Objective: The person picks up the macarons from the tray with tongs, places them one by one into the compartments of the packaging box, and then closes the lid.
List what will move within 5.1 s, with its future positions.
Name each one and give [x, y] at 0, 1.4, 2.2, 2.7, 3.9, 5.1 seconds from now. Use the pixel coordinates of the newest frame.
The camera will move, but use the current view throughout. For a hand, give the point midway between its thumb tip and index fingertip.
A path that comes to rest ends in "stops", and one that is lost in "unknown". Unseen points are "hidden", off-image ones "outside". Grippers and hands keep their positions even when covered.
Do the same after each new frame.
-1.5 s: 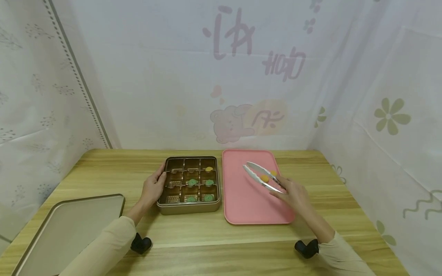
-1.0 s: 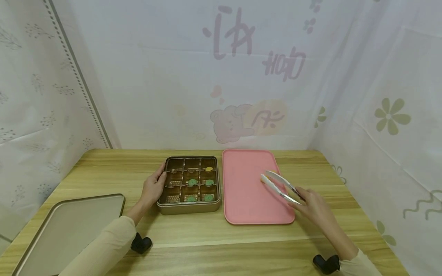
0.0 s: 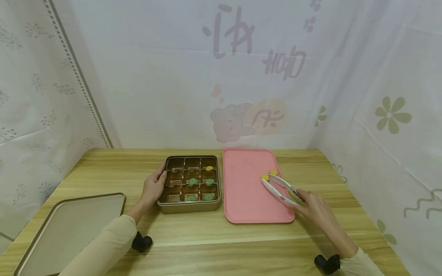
metal tongs with white tips: [290, 194] [282, 187] [245, 170] [228, 170] [216, 168] [279, 183]
yellow macaron: [265, 177] [259, 170] [221, 155] [204, 157] [194, 159] [193, 170]
right hand: [288, 201] [282, 194] [245, 179] [227, 178] [217, 176] [276, 187]

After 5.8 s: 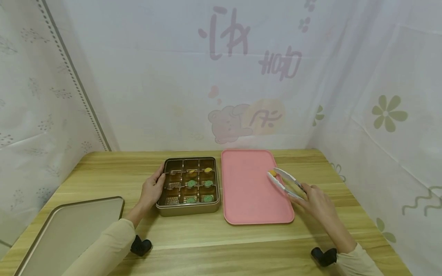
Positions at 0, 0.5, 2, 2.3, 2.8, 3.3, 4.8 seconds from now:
metal tongs with white tips: [295, 189] [294, 189] [287, 186] stops

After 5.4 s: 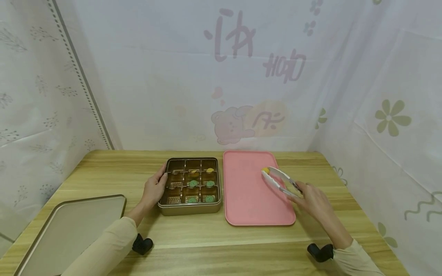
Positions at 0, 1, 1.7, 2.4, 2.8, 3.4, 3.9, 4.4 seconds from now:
metal tongs with white tips: [287, 186] [253, 171] [218, 170] [198, 169] [195, 170] [193, 171] [250, 168] [321, 190]
yellow macaron: [266, 170] [231, 158] [196, 159] [178, 161] [175, 163] [176, 168] [178, 172] [178, 172]
right hand: [288, 196] [252, 181] [219, 177] [199, 178] [196, 177] [194, 178] [247, 177] [316, 198]

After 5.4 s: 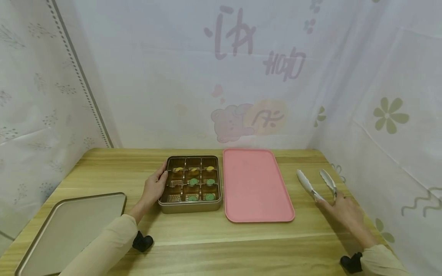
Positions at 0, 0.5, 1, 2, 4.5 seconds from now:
metal tongs with white tips: [326, 194] [327, 198] [329, 203] stops
square gold tin lid: [71, 232] [71, 232] [71, 232] [78, 233] [103, 206]
left hand: [159, 166] [159, 166] [150, 168] [40, 216] unknown
right hand: [325, 201] [325, 200] [257, 195] [135, 229] [139, 211]

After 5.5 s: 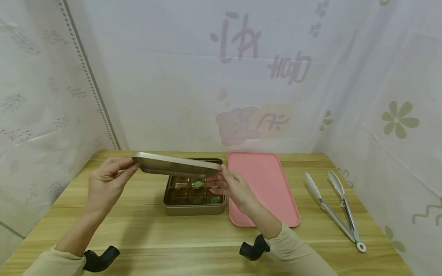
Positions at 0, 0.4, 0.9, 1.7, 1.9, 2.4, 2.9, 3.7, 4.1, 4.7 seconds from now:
square gold tin lid: [178, 165] [186, 169] [195, 174] [196, 179] stops
left hand: [129, 166] [144, 167] [155, 175] [161, 185] [161, 186] [161, 186] [161, 186] [162, 185] [163, 185] [161, 181]
right hand: [208, 173] [216, 171] [219, 175] [218, 180] [218, 180] [217, 180] [216, 181] [216, 185] [218, 185] [220, 182]

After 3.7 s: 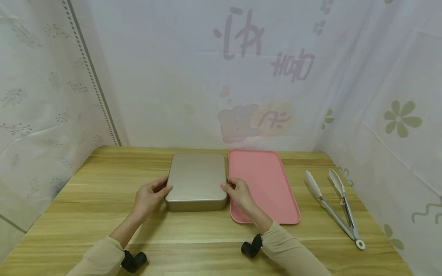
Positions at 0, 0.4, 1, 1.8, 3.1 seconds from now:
left hand: [163, 182] [164, 182] [162, 177] [166, 165] [166, 165]
right hand: [217, 182] [219, 182] [221, 179] [217, 165] [219, 165]

